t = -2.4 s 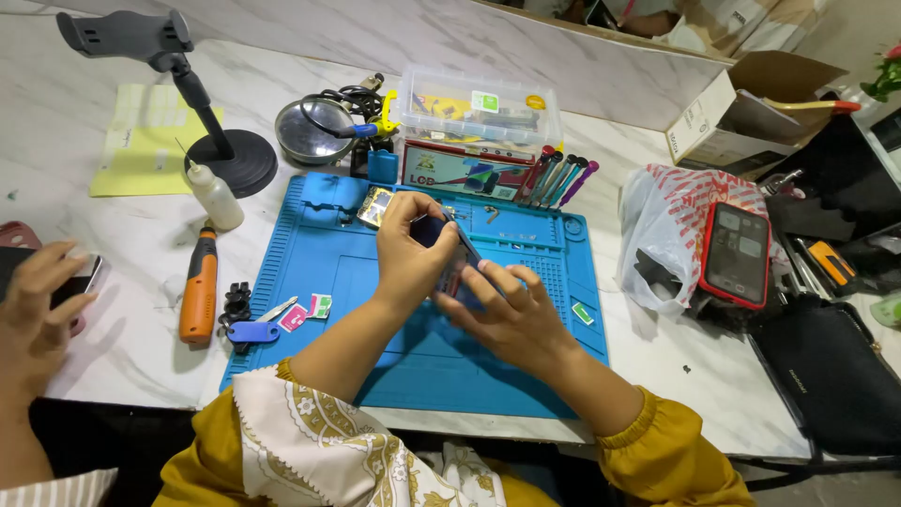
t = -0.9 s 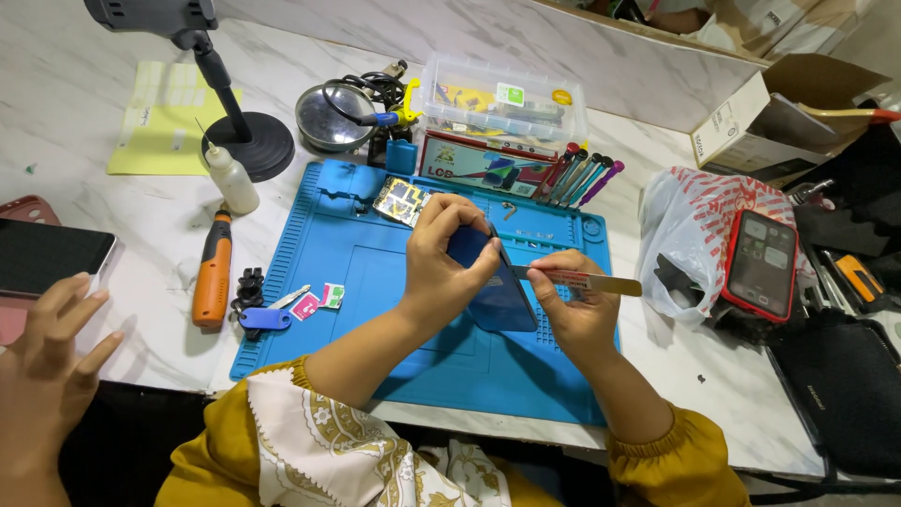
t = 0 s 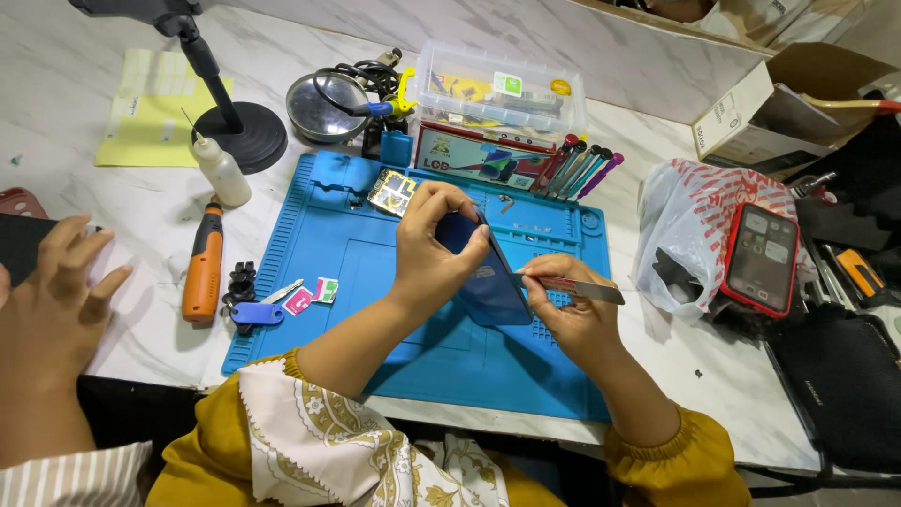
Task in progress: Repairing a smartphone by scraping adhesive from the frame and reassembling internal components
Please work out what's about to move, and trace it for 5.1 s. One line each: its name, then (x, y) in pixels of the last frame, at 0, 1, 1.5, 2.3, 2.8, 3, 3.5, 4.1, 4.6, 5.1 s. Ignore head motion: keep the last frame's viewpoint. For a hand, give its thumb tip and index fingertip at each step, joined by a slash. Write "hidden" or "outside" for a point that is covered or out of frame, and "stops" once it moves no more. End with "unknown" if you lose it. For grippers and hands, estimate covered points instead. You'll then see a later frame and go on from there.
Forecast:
blue smartphone body: (486, 272) (483, 269) (491, 274) (486, 278) (485, 278) (481, 276) (482, 279) (476, 283) (504, 282) (508, 287)
phone back cover: (481, 275) (479, 272) (487, 277) (481, 282) (480, 281) (477, 279) (476, 282) (474, 286) (504, 284) (506, 290)
flat metal pry tool: (574, 287) (582, 296) (574, 264) (570, 293) (561, 300) (549, 316) (559, 333) (567, 283) (586, 262) (604, 287)
left hand: (484, 225)/(471, 223) (470, 220)/(462, 220) (484, 235)/(476, 234) (479, 232)/(469, 235) (475, 231)/(466, 231) (468, 228)/(459, 228) (461, 234)/(453, 228) (489, 240)/(480, 227) (498, 226)/(489, 220) (500, 236)/(494, 232)
right hand: (523, 277)/(527, 277) (529, 290)/(533, 290) (516, 262)/(522, 258) (520, 289)/(522, 288) (527, 307)/(520, 306) (522, 309)/(519, 311) (521, 320)/(522, 321) (515, 275)/(514, 270) (550, 257)/(556, 251) (551, 281)/(548, 276)

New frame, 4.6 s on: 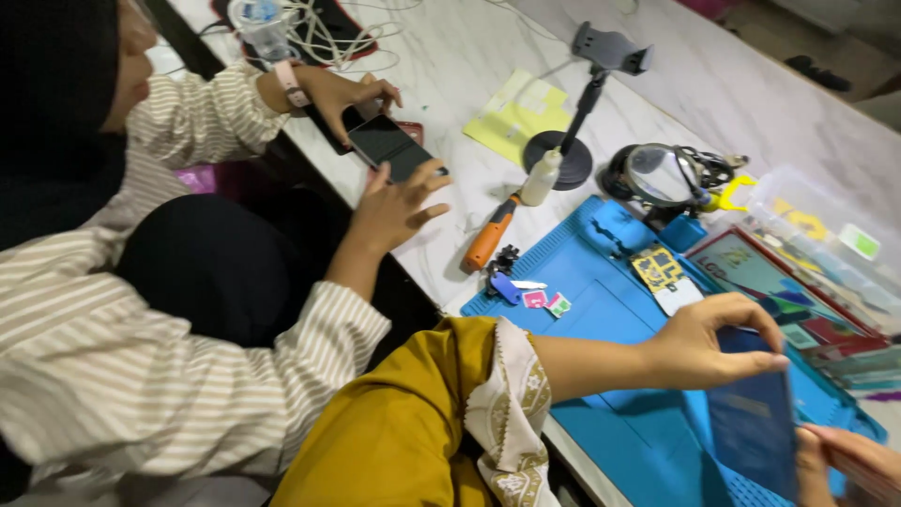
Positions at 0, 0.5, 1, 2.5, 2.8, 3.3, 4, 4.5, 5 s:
blue smartphone body: (753, 411) (752, 419) (768, 415) (797, 438) (795, 424) (795, 432) (812, 439) (810, 435) (792, 429)
phone back cover: (750, 413) (749, 419) (760, 416) hidden hidden (786, 432) hidden hidden (780, 430)
flat metal pry tool: (852, 462) (882, 502) (884, 482) outside outside outside outside outside outside
left hand: (784, 358)/(776, 347) (778, 368)/(771, 360) (785, 382)/(763, 362) (782, 418)/(764, 390) (789, 418)/(765, 392) (779, 395)/(769, 370) (805, 429)/(782, 402) (801, 426)/(781, 399) (784, 396)/(759, 377)
right hand: (801, 425)/(814, 425) (805, 448)/(803, 442) (794, 428)/(812, 435) (809, 463)/(817, 469) (807, 459)/(806, 467) (823, 486)/(834, 489) (795, 476)/(794, 474) (787, 492)/(785, 490) (798, 502)/(792, 502)

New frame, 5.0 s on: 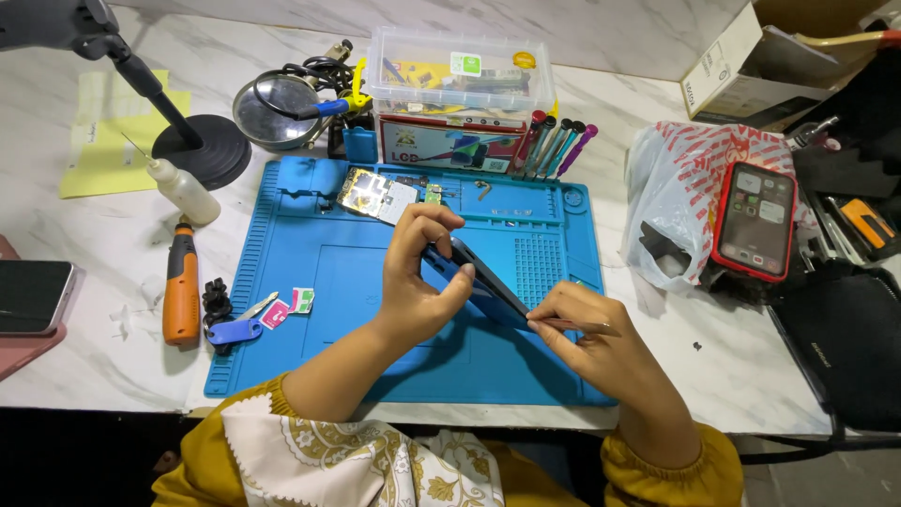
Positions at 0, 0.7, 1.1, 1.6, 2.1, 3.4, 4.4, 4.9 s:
blue smartphone body: (487, 282) (456, 317) (473, 313) (441, 314) (446, 310) stops
phone back cover: (481, 290) (456, 325) hidden hidden hidden hidden hidden hidden
flat metal pry tool: (574, 325) (550, 320) (526, 310) (524, 345) (534, 319) (557, 306) (552, 316) (556, 325)
left hand: (469, 259)/(441, 261) (402, 311)/(390, 325) (452, 334)/(471, 313) (473, 330)/(489, 312) (479, 333)/(499, 318) stops
right hand: (536, 320)/(533, 324) (523, 318)/(524, 327) (505, 316)/(505, 324) (507, 327)/(492, 325) (507, 321)/(506, 319) (516, 311)/(516, 307) (523, 317)/(523, 317) (520, 316)/(521, 320)

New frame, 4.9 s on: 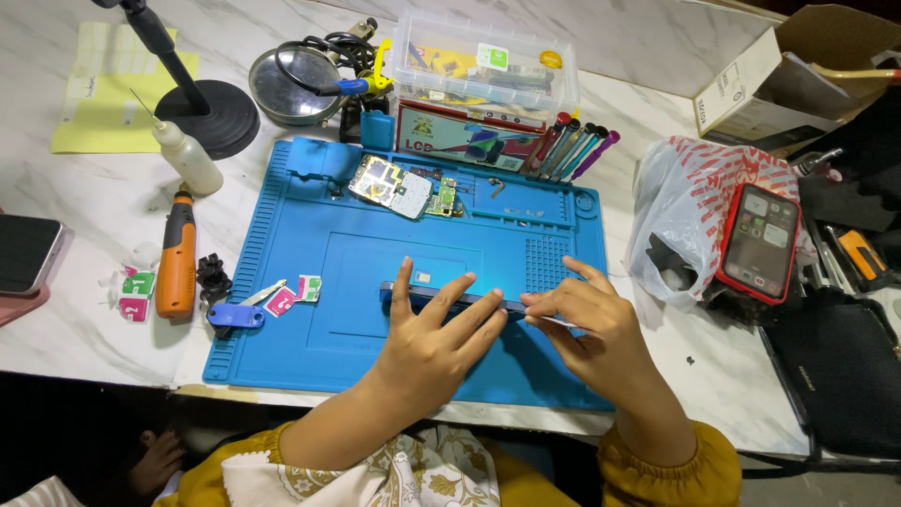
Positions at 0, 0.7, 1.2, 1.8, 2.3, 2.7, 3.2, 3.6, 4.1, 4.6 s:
phone back cover: hidden hidden hidden hidden hidden hidden (470, 321) (471, 330) (458, 345) (447, 352)
flat metal pry tool: (566, 327) (544, 352) (585, 326) (600, 318) (588, 318) (586, 314) (583, 312) (567, 324) (565, 322) (601, 281)
left hand: (486, 326)/(502, 317) (486, 324)/(500, 313) (492, 322)/(503, 314) (489, 325)/(503, 315) (488, 322)/(503, 314) (485, 327)/(502, 318) (487, 326)/(498, 328) (484, 334)/(500, 340) (480, 368)/(480, 378) (472, 387)/(471, 393)
right hand: (530, 315)/(531, 319) (536, 317)/(522, 326) (539, 315)/(540, 313) (544, 318)/(553, 315) (535, 314)/(546, 322) (532, 320)/(546, 326) (531, 317)/(544, 328) (525, 322)/(544, 331) (521, 322)/(535, 319) (564, 302)/(583, 258)

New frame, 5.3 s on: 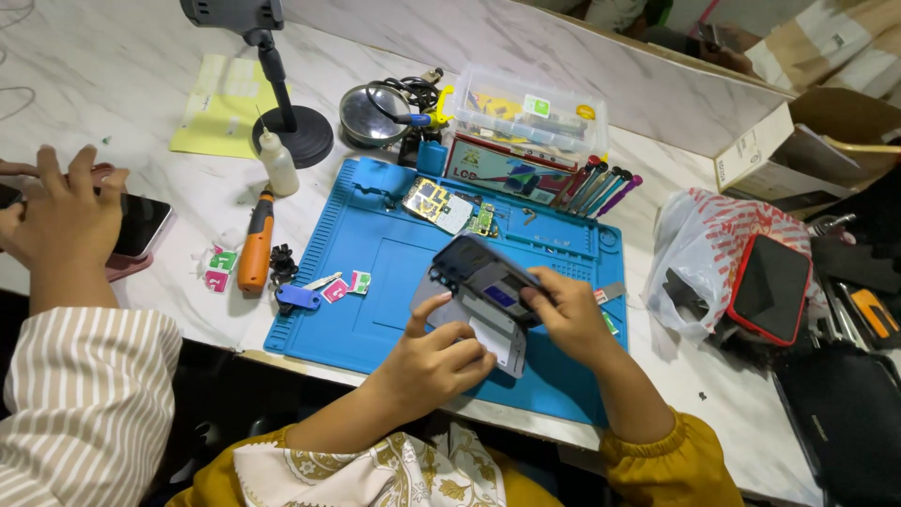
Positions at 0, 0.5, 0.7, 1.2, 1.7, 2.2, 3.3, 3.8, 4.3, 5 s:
blue smartphone body: (491, 279) (632, 222) (617, 223) (544, 258) (546, 259) (569, 255) (594, 253) (562, 266) (559, 265) (538, 285)
phone back cover: (472, 321) (573, 213) (564, 220) (501, 271) (501, 272) (518, 271) (486, 307) stops
flat metal pry tool: (605, 294) (590, 303) (589, 298) hidden hidden hidden hidden hidden hidden (610, 277)
small SIM card tray: (461, 285) (461, 285) (461, 285) (461, 285) (461, 285) (461, 285) hidden (421, 287) hidden hidden
left hand: (491, 343)/(478, 365) (504, 196)/(523, 196) (463, 290)/(481, 270) (450, 287)/(455, 275) (490, 223)/(484, 200) (492, 212)/(487, 228) (501, 249)/(491, 240) (424, 280)/(424, 256) (420, 281)/(436, 258) (418, 276)/(439, 267)
right hand: (526, 291)/(514, 278) (641, 245)/(637, 240) (626, 246)/(624, 235) (550, 281)/(553, 260) (550, 278)/(552, 257) (567, 255)/(579, 250) (585, 250)/(599, 243) (562, 262)/(570, 251) (558, 263)/(566, 253) (538, 291)/(543, 265)

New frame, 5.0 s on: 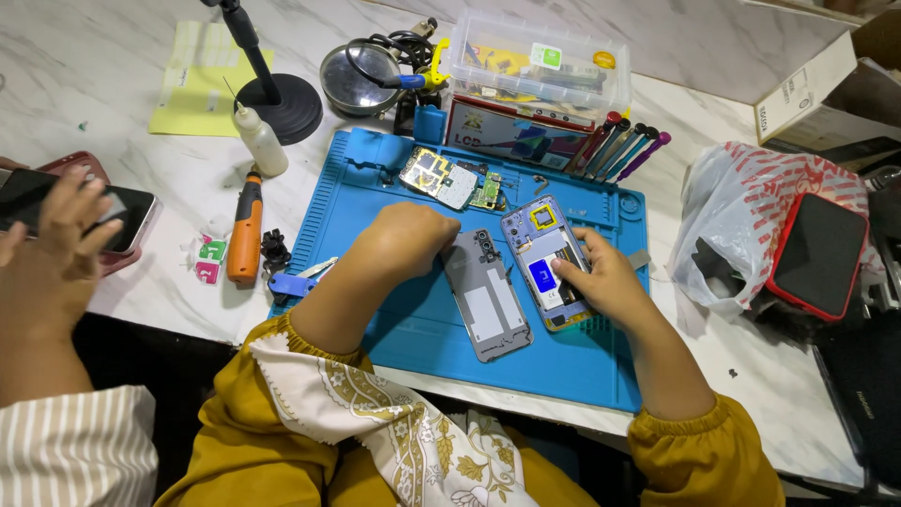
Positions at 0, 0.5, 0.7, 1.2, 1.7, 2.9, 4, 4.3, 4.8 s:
phone back cover: (486, 296) (486, 296) (486, 296) (489, 299) (493, 321) (470, 264) (459, 286) stops
precision screwdriver with red cap: (605, 148) (605, 148) (605, 148) (605, 148) (605, 148) (613, 149) (581, 229) (572, 226) (569, 227)
left hand: (419, 258)/(441, 247) (471, 271)/(483, 259) (477, 255)/(487, 247) (455, 237)/(469, 222) (516, 316)/(520, 301) (501, 357)/(526, 342) (506, 283)/(511, 268) (492, 245)/(504, 226) (494, 247)/(502, 234)
right hand: (548, 270)/(553, 240) (547, 262)/(562, 237) (553, 256)/(558, 238) (566, 255)/(556, 245) (571, 258)/(560, 253) (608, 137)/(635, 135) (598, 218)/(610, 204) (583, 216)/(601, 210) (576, 218)/(593, 213)

